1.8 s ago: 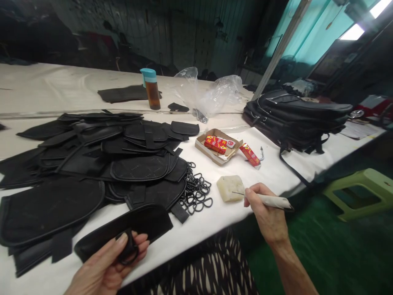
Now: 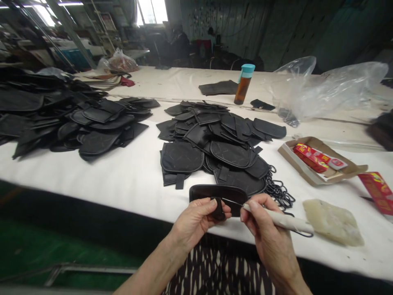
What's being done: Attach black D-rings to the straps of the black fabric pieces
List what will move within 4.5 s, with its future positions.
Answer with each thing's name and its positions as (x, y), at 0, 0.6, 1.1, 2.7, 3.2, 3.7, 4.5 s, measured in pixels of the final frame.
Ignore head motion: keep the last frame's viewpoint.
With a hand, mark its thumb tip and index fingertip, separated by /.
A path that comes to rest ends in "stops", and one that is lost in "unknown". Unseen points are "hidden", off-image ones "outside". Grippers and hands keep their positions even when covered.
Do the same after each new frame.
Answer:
white-handled awl: (273, 217) (264, 216) (282, 230) hidden hidden (339, 261) (363, 268)
black fabric piece with strap: (218, 197) (216, 197) (216, 199) (66, 91) hidden hidden hidden
black fabric piece with strap: (232, 153) (232, 153) (232, 153) (232, 153) (234, 154) (233, 144) (230, 201)
left hand: (220, 202)/(224, 205) (219, 202)/(225, 206) (217, 198)/(222, 205) (89, 96)/(98, 97) (225, 170)/(237, 165) (224, 145)/(229, 145) (233, 183)/(238, 184)
right hand: (251, 201)/(251, 212) (240, 202)/(240, 213) (250, 214)/(253, 222) unknown

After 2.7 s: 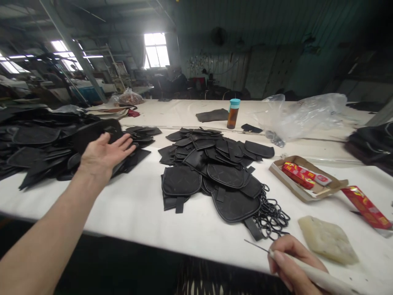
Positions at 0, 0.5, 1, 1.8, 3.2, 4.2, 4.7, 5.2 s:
white-handled awl: hidden hidden (329, 275) (351, 281) (269, 250) (280, 265) (281, 239) (267, 241)
black fabric piece with strap: (227, 175) (230, 175) (228, 166) (231, 223) (240, 263) (242, 260) (237, 250) (233, 240)
black D-ring: hidden hidden hidden hidden (256, 218) (250, 217) (243, 215) (231, 220)
left hand: (112, 136)/(119, 136) (222, 191)/(231, 186) (219, 169)/(223, 168) (230, 203)/(234, 204) (242, 227)/(240, 225) (236, 225)/(236, 225) (235, 223)/(238, 225) (232, 219)/(239, 222)

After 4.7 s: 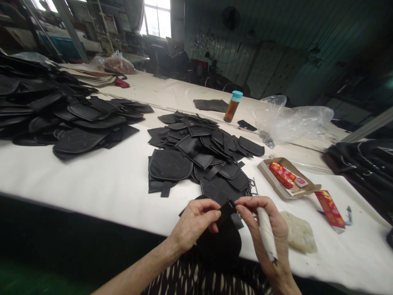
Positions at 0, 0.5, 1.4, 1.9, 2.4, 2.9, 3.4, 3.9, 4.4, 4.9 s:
white-handled awl: (266, 231) (251, 232) (227, 263) (230, 258) (224, 246) (222, 246) (236, 231) (234, 221) (233, 220) (234, 217)
black fabric piece with strap: (219, 238) (216, 228) (207, 211) (206, 213) (207, 216) (206, 215) (204, 218) (203, 214) stops
black D-ring: (232, 206) (218, 209) (205, 229) hidden hidden hidden hidden hidden hidden hidden
left hand: (222, 213)/(224, 215) (220, 209)/(225, 212) (208, 211)/(217, 229) (212, 214)/(219, 226) (216, 226)/(221, 231) (214, 221)/(216, 234) (209, 221)/(216, 236) (205, 219)/(209, 231) stops
right hand: (240, 206)/(246, 206) (228, 215)/(237, 210) (220, 240)/(215, 255) (218, 234)/(219, 236) (217, 228)/(219, 234) (215, 224)/(218, 232) (223, 213)/(230, 217) (218, 209)/(226, 209) (216, 209)/(225, 209) (216, 208)/(224, 206)

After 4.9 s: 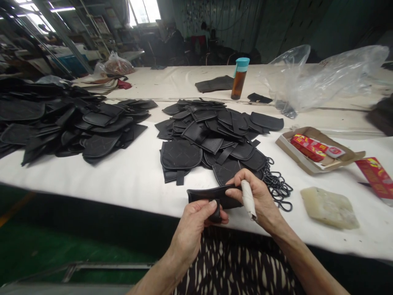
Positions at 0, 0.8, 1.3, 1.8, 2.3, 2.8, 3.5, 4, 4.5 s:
white-handled awl: (248, 198) (247, 197) (339, 220) outside outside (392, 224) (295, 212) (271, 207) (263, 207)
black fabric piece with strap: (214, 196) (215, 195) (217, 189) (215, 185) (218, 184) (220, 184) (222, 189) stops
left hand: (217, 200)/(224, 210) (218, 199)/(224, 210) (217, 188)/(220, 196) (216, 190)/(218, 191) (220, 192)/(223, 188) (220, 191)/(225, 189) (222, 192)/(227, 195) stops
right hand: (228, 190)/(236, 188) (227, 189)/(237, 186) (310, 203)/(296, 197) (378, 220)/(369, 230) (371, 205)/(374, 225) (355, 201)/(359, 219) (274, 197)/(271, 208) (249, 193)/(249, 203) (242, 193)/(242, 204)

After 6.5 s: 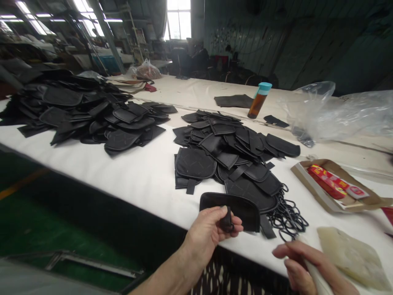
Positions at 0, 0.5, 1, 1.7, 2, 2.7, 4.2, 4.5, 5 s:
white-handled awl: hidden hidden (330, 294) (285, 273) (304, 264) (313, 264) (261, 241) (258, 239) (258, 242)
black fabric piece with strap: (230, 211) (118, 109) (125, 131) stops
black fabric piece with strap: (196, 164) (196, 164) (196, 161) (247, 235) (258, 221) (266, 233) (233, 230) stops
black D-ring: hidden hidden hidden hidden hidden (306, 235) (256, 210) (253, 212) (250, 205)
left hand: (226, 205)/(232, 213) (157, 117)/(159, 117) (198, 177)/(199, 167) (242, 229)/(244, 231) (238, 215)/(251, 204) (255, 212)/(265, 212) (250, 217)/(249, 231) (251, 216)/(247, 229) (246, 210)/(249, 215)

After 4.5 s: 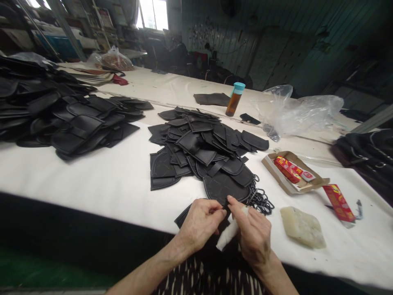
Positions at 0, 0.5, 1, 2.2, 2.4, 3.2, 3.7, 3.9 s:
white-handled awl: (231, 230) (231, 233) (233, 244) (234, 232) (220, 267) (224, 235) stops
black fabric piece with strap: (208, 225) (211, 225) (213, 225) (202, 203) (210, 208) (207, 204) (205, 205) (205, 207)
black D-ring: (227, 206) (224, 200) (218, 199) (208, 207) hidden hidden hidden hidden
left hand: (226, 210)/(222, 223) (221, 205)/(224, 210) (219, 212)/(218, 193) (203, 205)/(215, 227) (208, 211)/(215, 222) (215, 204)/(219, 211) (217, 214)/(223, 220) (215, 213)/(221, 222)
right hand: (237, 215)/(228, 204) (233, 218)/(231, 201) (230, 222)/(225, 213) (222, 213)/(221, 214) (215, 240)/(205, 253) (216, 216)/(217, 216) stops

